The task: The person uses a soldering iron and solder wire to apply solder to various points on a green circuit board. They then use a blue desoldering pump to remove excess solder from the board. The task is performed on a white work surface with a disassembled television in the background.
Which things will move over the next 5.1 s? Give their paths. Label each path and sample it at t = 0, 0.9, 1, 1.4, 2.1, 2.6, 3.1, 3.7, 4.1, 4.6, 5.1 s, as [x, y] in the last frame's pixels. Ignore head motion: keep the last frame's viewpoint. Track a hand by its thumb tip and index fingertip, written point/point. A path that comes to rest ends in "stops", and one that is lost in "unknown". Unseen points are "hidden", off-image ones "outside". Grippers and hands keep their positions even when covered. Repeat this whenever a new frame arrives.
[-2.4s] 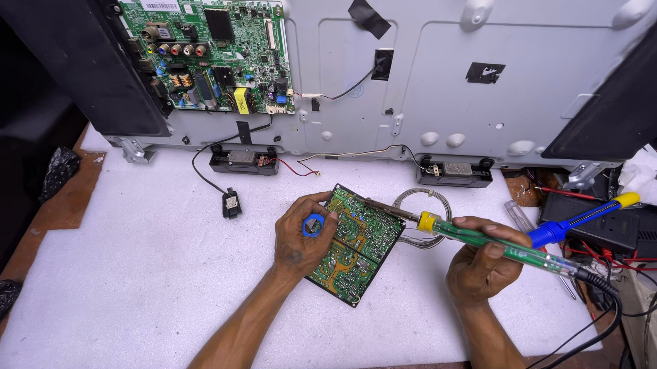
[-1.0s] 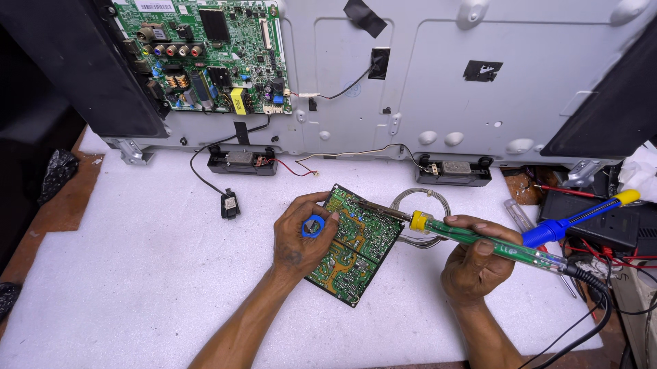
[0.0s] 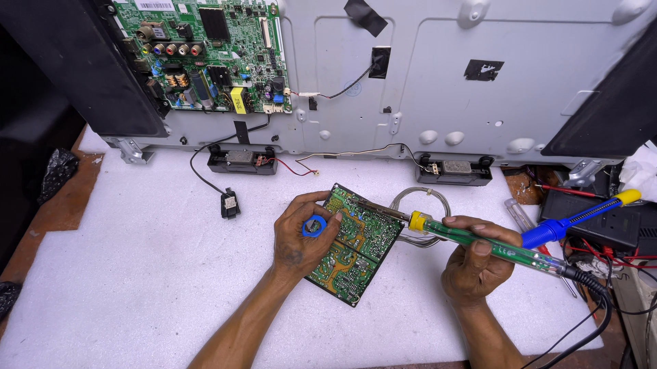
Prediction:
soldering iron with yellow collar: [473, 241] [458, 253] [457, 254] [454, 260] [452, 267] [455, 261] [459, 251] [458, 252] [458, 252] [459, 250] [466, 234]
left hand: [339, 215]/[333, 219] [326, 223]/[325, 226] [325, 222]/[324, 225] [323, 224]/[322, 225] [331, 221]/[330, 225] [331, 220]/[329, 223] [332, 220]/[330, 223] [332, 221]/[328, 223] stops
right hand: [484, 240]/[482, 231] [458, 248]/[474, 245] [458, 251]/[474, 248] [453, 260]/[468, 255] [450, 268]/[465, 265] [454, 263]/[469, 260] [461, 248]/[475, 246] [460, 251]/[475, 248] [459, 249]/[475, 246] [461, 248]/[476, 244] [471, 231]/[483, 229]

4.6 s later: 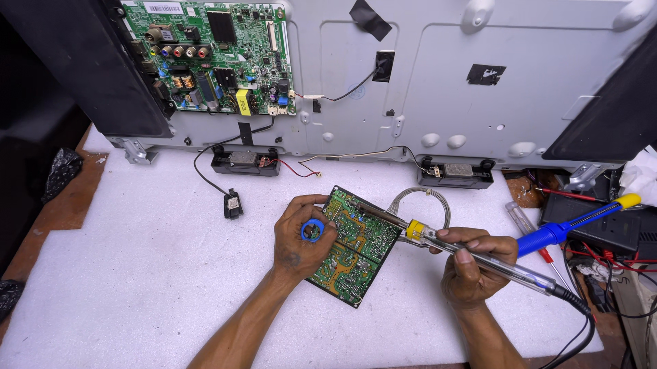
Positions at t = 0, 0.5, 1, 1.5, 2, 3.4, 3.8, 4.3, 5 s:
soldering iron with yellow collar: [461, 252] [468, 236] [464, 243] [459, 254] [448, 274] [461, 245] [460, 246] [461, 238] [462, 243]
right hand: [463, 250]/[477, 246] [472, 233]/[485, 231] [467, 241]/[481, 237] [461, 251]/[477, 250] [447, 276]/[459, 275] [465, 244]/[479, 238] [463, 247]/[476, 240] [467, 234]/[479, 230] [467, 242]/[482, 235]

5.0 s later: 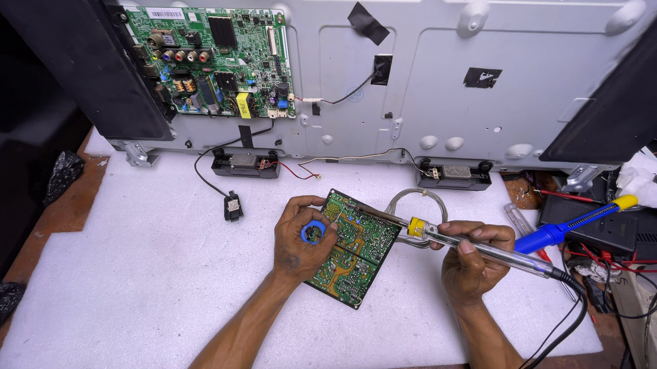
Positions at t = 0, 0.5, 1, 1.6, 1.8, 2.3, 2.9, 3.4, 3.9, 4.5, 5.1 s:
soldering iron with yellow collar: [460, 244] [459, 246] [461, 242] [462, 243] [462, 243] [467, 244] [447, 248] [447, 248] [444, 248] [442, 246] [441, 235]
left hand: [333, 225]/[329, 226] [334, 223]/[331, 224] [325, 227]/[324, 228] [326, 227]/[323, 229] [326, 228]/[324, 230] [324, 228]/[320, 231] [324, 237]/[320, 238] [324, 236]/[321, 239] [323, 234]/[319, 235] stops
right hand: [464, 242]/[479, 236] [462, 245]/[478, 240] [464, 241]/[478, 235] [464, 240]/[480, 235] [465, 240]/[481, 235] [472, 244]/[488, 237] [450, 247]/[464, 240] [453, 248]/[468, 239] [449, 248]/[463, 240] [447, 246]/[460, 238] [453, 230]/[462, 225]

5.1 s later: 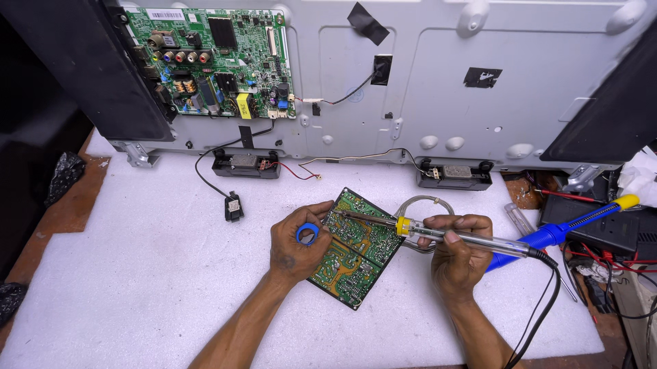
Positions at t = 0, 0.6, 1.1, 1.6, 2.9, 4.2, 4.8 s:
soldering iron with yellow collar: [441, 235] [441, 234] [440, 236] [440, 236] [440, 242] [438, 251] [441, 245]
right hand: [453, 229]/[462, 224] [454, 230]/[462, 224] [452, 231]/[462, 225] [453, 231]/[462, 224] [449, 236]/[461, 229] [441, 252]/[456, 244] [446, 245]/[459, 237]

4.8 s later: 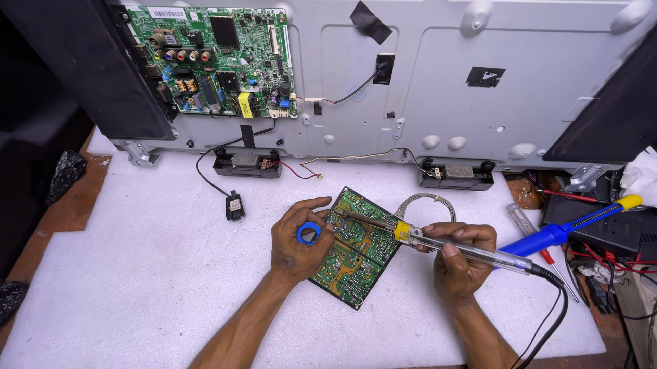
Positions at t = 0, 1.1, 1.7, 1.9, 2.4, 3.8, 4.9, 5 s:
soldering iron with yellow collar: [442, 245] [443, 245] [442, 243] [443, 244] [442, 244] [389, 217] [409, 215] [410, 220]
blue solder wire spool: [308, 234] [309, 227] [307, 232] [307, 233] [307, 232] [331, 251] [330, 246] [323, 240]
left hand: [330, 225]/[328, 229] [331, 220]/[329, 221] [329, 225]/[327, 228] [329, 225]/[327, 227] [329, 226]/[326, 228] [358, 258]/[357, 244] [359, 252]/[351, 241] [349, 243]/[345, 236]
right hand: [448, 244]/[461, 237] [449, 244]/[462, 236] [450, 242]/[462, 233] [450, 243]/[463, 235] [447, 243]/[460, 236] [368, 255]/[362, 244] [382, 253]/[379, 244] [388, 257]/[385, 248]

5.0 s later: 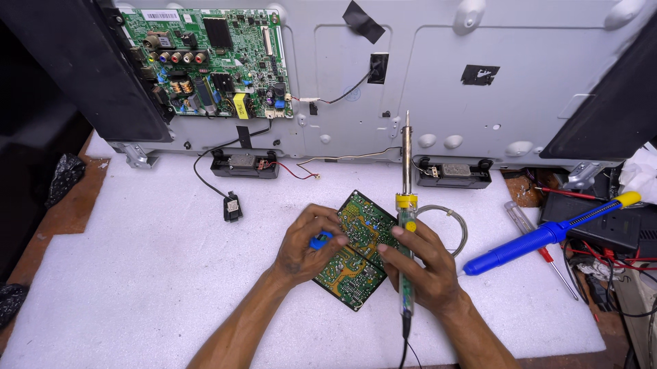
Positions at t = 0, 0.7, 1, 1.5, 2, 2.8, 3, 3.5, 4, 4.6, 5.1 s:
soldering iron with yellow collar: [407, 219] [470, 244] [460, 240] [457, 241] [456, 240] [456, 241] [455, 243] [454, 243] stops
left hand: [346, 242]/[342, 236] [333, 229]/[326, 237] stops
right hand: [385, 256]/[382, 248] [498, 246]/[482, 238] [488, 231]/[472, 234] [487, 228]/[471, 237] [485, 229]/[470, 237] [480, 230]/[468, 237] [475, 233]/[468, 240] [468, 230]/[464, 236] [465, 236]/[463, 232] [461, 241]/[455, 242] [467, 235]/[457, 244]

